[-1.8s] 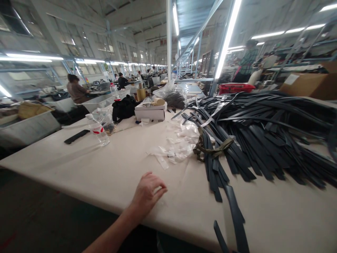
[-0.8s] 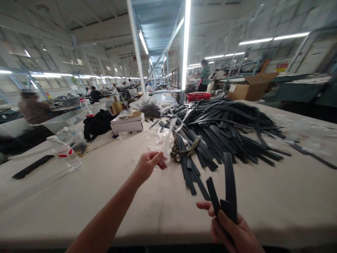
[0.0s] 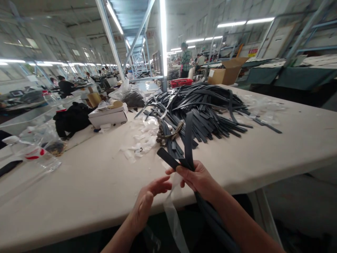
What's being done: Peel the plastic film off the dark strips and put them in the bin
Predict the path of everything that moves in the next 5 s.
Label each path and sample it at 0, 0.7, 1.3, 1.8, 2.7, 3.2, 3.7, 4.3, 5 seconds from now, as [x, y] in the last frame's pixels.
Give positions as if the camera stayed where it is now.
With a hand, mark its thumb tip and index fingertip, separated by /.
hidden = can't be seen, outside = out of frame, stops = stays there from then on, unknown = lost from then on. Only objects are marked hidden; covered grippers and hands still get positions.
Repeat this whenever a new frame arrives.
dark strip bunch: [188, 163] [184, 153] [187, 151] [189, 150] [198, 148] [197, 148] [194, 179] [162, 200] [157, 203]
clear plastic film sleeve: [172, 207] [167, 211] [177, 195] [179, 203] [183, 200] [153, 172] [58, 139] [92, 195] [98, 188]
left hand: [156, 192]/[170, 179] [173, 210]/[177, 208] [179, 228]/[180, 234] [184, 236]/[178, 241] [182, 241]/[181, 251] [140, 183]/[141, 192] [89, 167]/[93, 163] [119, 186]/[120, 191] [115, 187]/[120, 193]
right hand: [175, 166]/[169, 172] [175, 157]/[173, 158] [176, 156]/[174, 157] [180, 154]/[177, 155] [186, 149]/[185, 151] [187, 148]/[184, 151] [180, 182]/[180, 191] [150, 206]/[152, 214] [148, 205]/[151, 212]

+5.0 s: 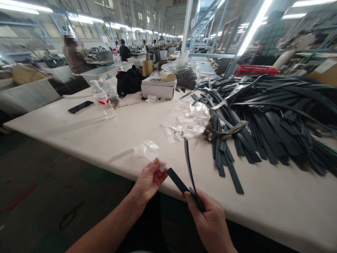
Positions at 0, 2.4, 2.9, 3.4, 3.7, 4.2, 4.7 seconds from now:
dark strip bunch: [195, 197] [166, 196] [171, 198] [177, 199] [180, 211] [194, 211] [244, 221]
clear plastic film sleeve: [145, 151] [147, 163] [150, 159] [153, 155] [152, 151] [153, 168] [174, 193]
left hand: [159, 159]/[158, 165] [164, 195]/[171, 198] unknown

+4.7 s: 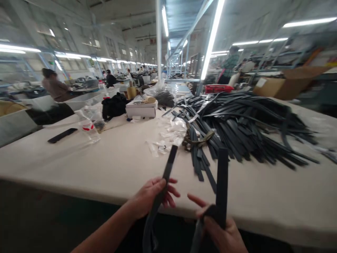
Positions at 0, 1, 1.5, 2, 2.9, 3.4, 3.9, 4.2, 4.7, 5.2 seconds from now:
dark strip bunch: [213, 214] outside hidden outside hidden hidden hidden hidden hidden hidden
clear plastic film sleeve: [156, 205] outside hidden hidden hidden hidden hidden hidden hidden hidden
dark strip bunch: hidden hidden hidden hidden [211, 220] [207, 209] [204, 200] [179, 184] [187, 180] [204, 196]
clear plastic film sleeve: hidden hidden hidden hidden [156, 148] [156, 148] [157, 152] [163, 175] [173, 184] [119, 117]
left hand: [164, 177]/[173, 180] outside unknown
right hand: [205, 212]/[199, 213] outside/[293, 252] unknown

